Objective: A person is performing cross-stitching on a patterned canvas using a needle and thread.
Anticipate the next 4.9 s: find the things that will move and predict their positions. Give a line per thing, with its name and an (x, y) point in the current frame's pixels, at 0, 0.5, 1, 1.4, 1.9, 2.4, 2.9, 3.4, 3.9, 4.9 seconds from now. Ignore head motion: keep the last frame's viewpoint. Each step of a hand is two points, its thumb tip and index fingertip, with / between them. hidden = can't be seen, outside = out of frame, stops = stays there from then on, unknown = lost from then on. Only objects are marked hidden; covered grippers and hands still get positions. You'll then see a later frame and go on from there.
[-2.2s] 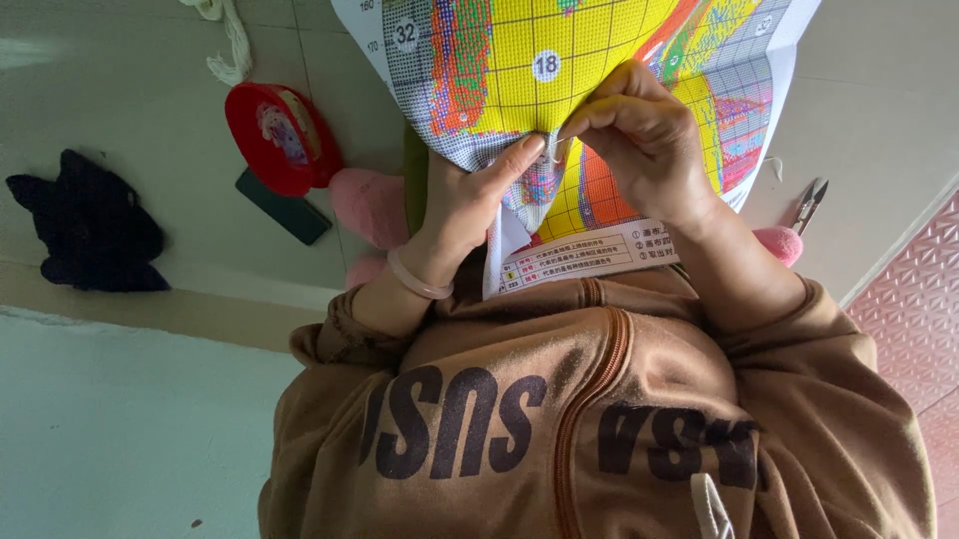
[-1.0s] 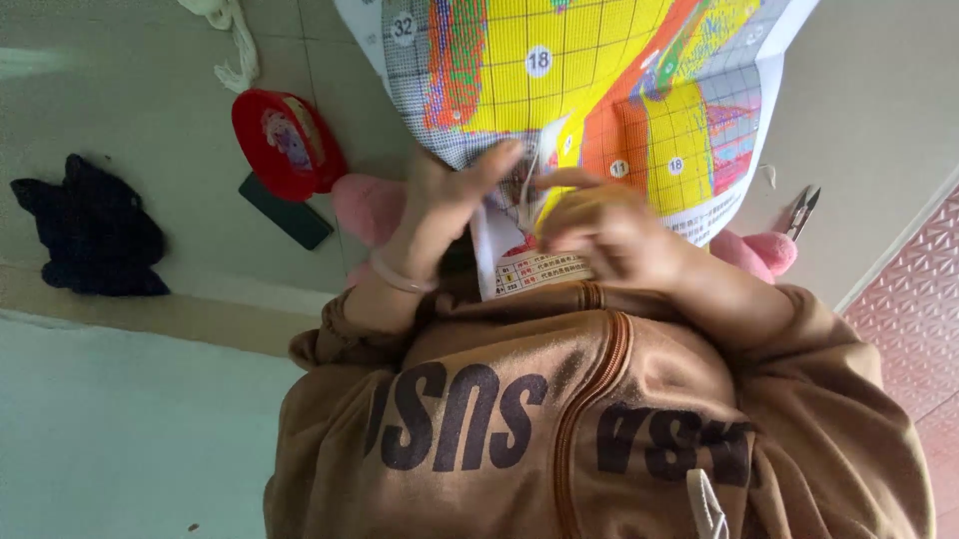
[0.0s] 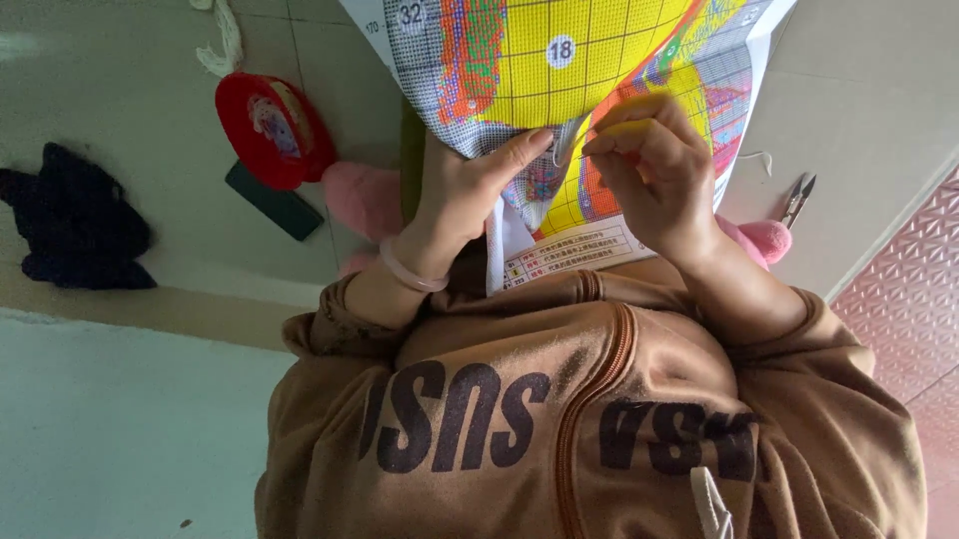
needle with white thread: (578, 145) (567, 137) (565, 137) (564, 136) (570, 141) (566, 137) (565, 139) hidden hidden (559, 134)
left hand: (547, 135)/(521, 79) (577, 134)/(534, 80) (572, 134)/(537, 87) (576, 132)/(544, 88) (551, 140)/(539, 91) (533, 154)/(547, 128) (546, 155)/(547, 117) (580, 128)/(541, 81) (566, 142)/(525, 77) (545, 139)/(533, 90)
right hand: (595, 142)/(595, 150) (598, 145)/(583, 135) (601, 145)/(583, 136) (600, 151)/(579, 140) (595, 128)/(591, 134) (579, 122)/(580, 125) (577, 123)/(578, 128) (579, 144)/(563, 142) (680, 186)/(676, 211) (586, 142)/(577, 137)

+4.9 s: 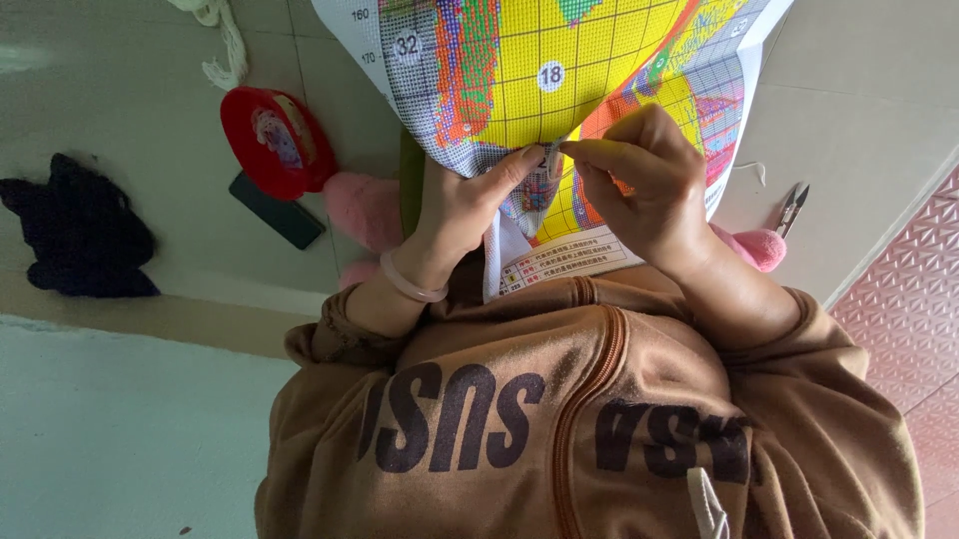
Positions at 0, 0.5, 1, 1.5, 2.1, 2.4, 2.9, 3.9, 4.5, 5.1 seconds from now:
needle with white thread: (554, 145) (557, 146) (553, 148) (558, 181) (565, 226) (554, 144) (575, 242) (543, 134) stops
left hand: (541, 150)/(529, 103) (540, 149)/(523, 102) (538, 146)/(531, 106) (540, 140)/(527, 107) (522, 139)/(494, 85) (520, 130)/(508, 91) (525, 134)/(509, 90) (526, 134)/(515, 85) (529, 132)/(518, 96) (530, 136)/(524, 97)
right hand: (581, 153)/(572, 148) (579, 132)/(572, 137) (564, 133)/(565, 139) (555, 147)/(541, 144) (593, 199)/(587, 233) (571, 138)/(575, 139) (597, 280)/(600, 274) (575, 140)/(558, 134) (571, 113)/(564, 118) (556, 118)/(559, 117)

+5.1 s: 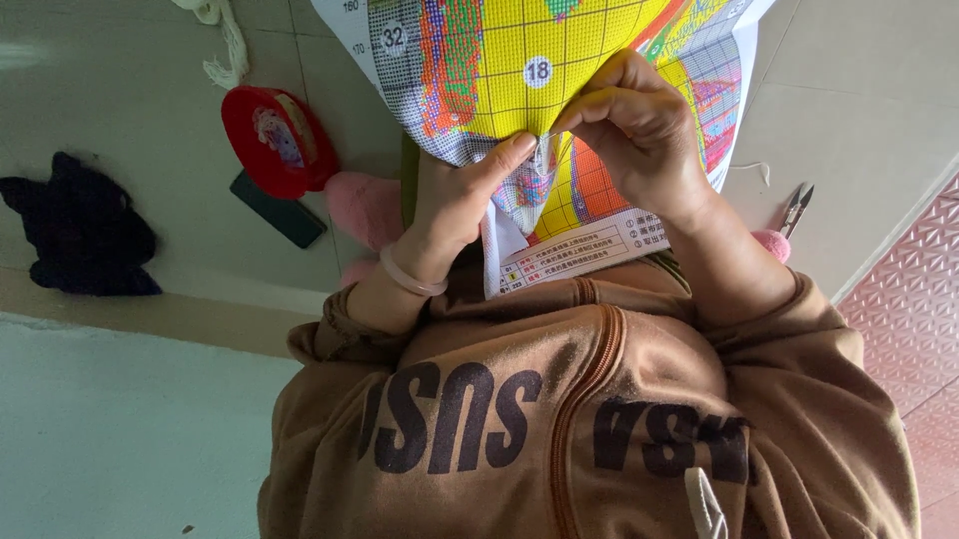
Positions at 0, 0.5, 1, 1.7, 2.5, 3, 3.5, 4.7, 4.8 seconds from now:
needle with white thread: (544, 136) (569, 175) (599, 223) (542, 136) (546, 135) (547, 135) (543, 139) (550, 142) (551, 141)
left hand: (529, 138)/(523, 99) (549, 134)/(528, 92) (520, 140)/(508, 91) (516, 134)/(496, 82) (525, 134)/(514, 94) (525, 138)/(517, 99) (528, 139)/(512, 87) (528, 148)/(521, 115) (530, 147)/(522, 109)
right hand: (555, 120)/(558, 119) (561, 137)/(544, 136) (653, 191)/(662, 214) (568, 137)/(558, 130) (570, 113)/(560, 119) (567, 117)/(559, 122) (589, 127)/(558, 126) (558, 133)/(561, 124) (560, 125)/(562, 123)

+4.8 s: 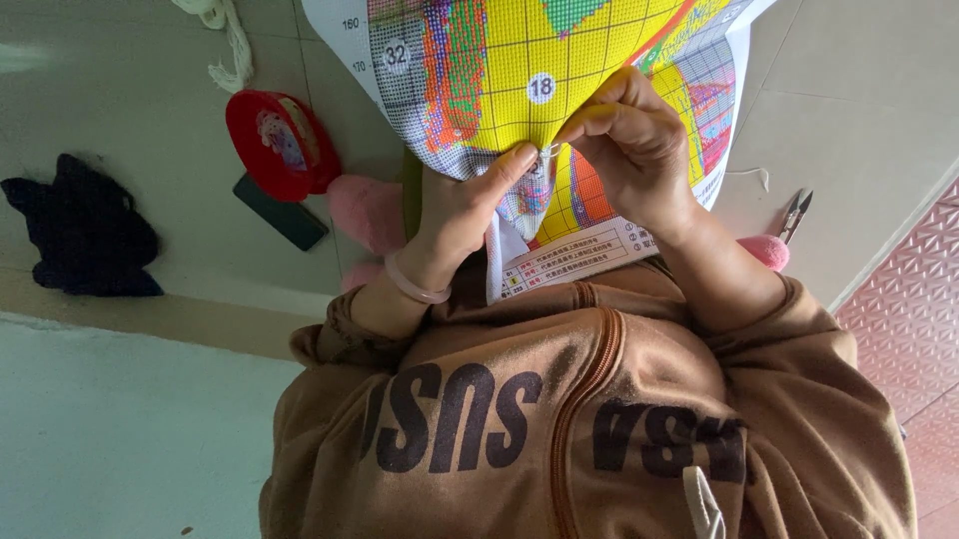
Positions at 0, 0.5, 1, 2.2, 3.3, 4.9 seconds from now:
needle with white thread: (550, 147) (550, 150) (550, 151) (556, 145) (574, 216) (543, 138)
left hand: (530, 152)/(522, 115) (533, 155)/(525, 120) (526, 160)/(533, 143) (536, 156)/(521, 116) (516, 125)/(499, 75) (532, 143)/(504, 89)
right hand: (559, 131)/(561, 130) (562, 134)/(562, 134) (563, 128)/(561, 133) (566, 122)/(575, 127) (638, 223)/(607, 255) (585, 146)/(559, 139)

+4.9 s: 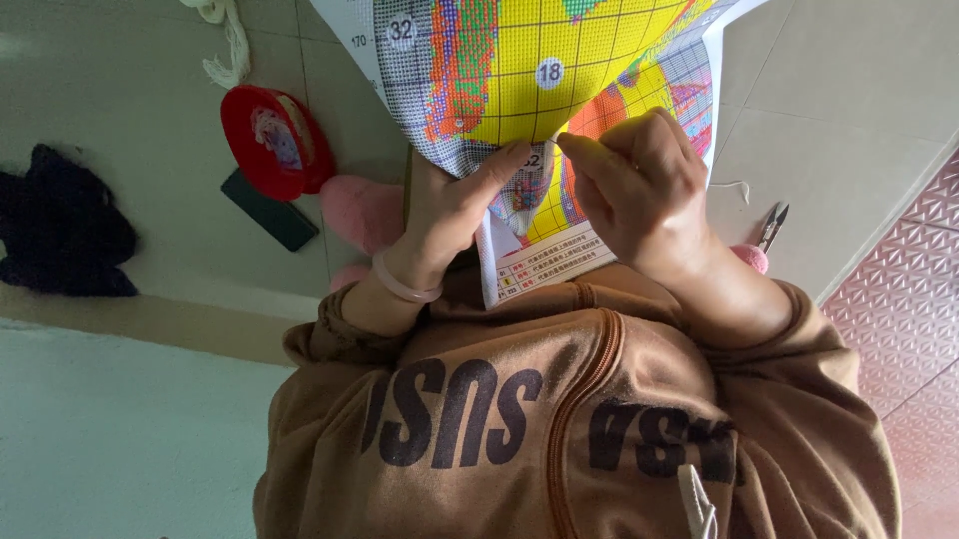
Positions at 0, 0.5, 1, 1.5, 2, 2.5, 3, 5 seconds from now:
colorful cross-stitch canvas: (581, 94) (549, 100) (559, 91) (558, 94) (551, 95) (598, 79) (564, 102) (817, 61)
needle with white thread: (553, 139) (559, 131) (548, 125) (547, 128) (546, 127) (529, 157) (512, 188) outside
left hand: (542, 144)/(517, 91) (525, 172)/(503, 119) (525, 137)/(501, 87) (525, 143)/(497, 89) (521, 147)/(503, 99) (514, 126)/(492, 78) (494, 129)/(476, 98) outside
right hand: (593, 148)/(568, 141) (565, 102)/(563, 115) (557, 88)/(551, 108) (557, 88)/(550, 113) (543, 99)/(547, 110) (540, 148)/(520, 148) (520, 228)/(504, 234) unknown

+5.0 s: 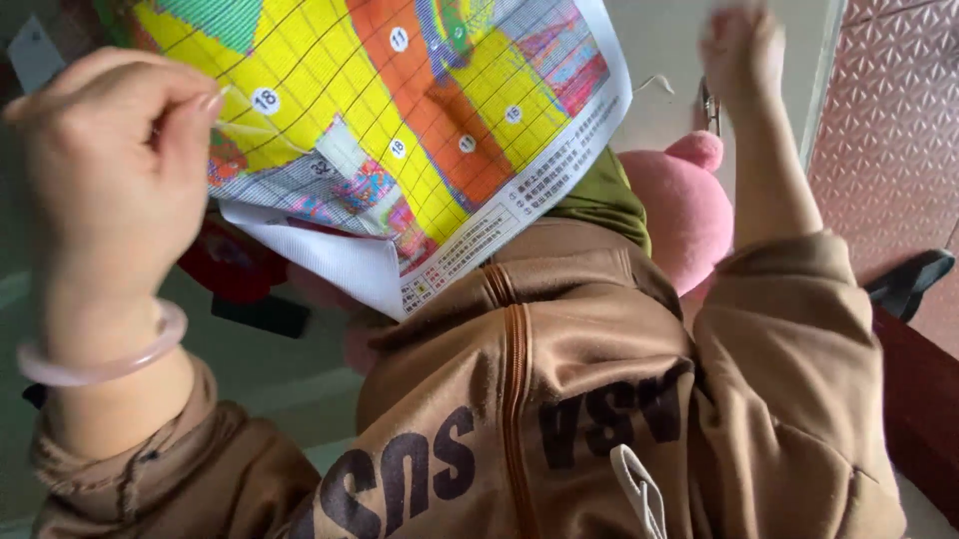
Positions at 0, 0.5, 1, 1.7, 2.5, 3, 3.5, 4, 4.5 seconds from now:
needle with white thread: (228, 102) hidden hidden (518, 8) (530, 54) (514, 74) (480, 81) (451, 87) (426, 92)
small metal thread snips: (707, 108) (736, 117) (764, 71) (567, 58) (544, 83) (533, 90) (573, 78) (629, 194) (629, 194)
left hand: (199, 82)/(209, 101) (285, 17)/(272, 28) (460, 12)/(484, 9) (505, 18)/(512, 6) (516, 73)/outside (507, 83)/(518, 8) (426, 116)/(411, 104) (410, 70)/(388, 57) unknown

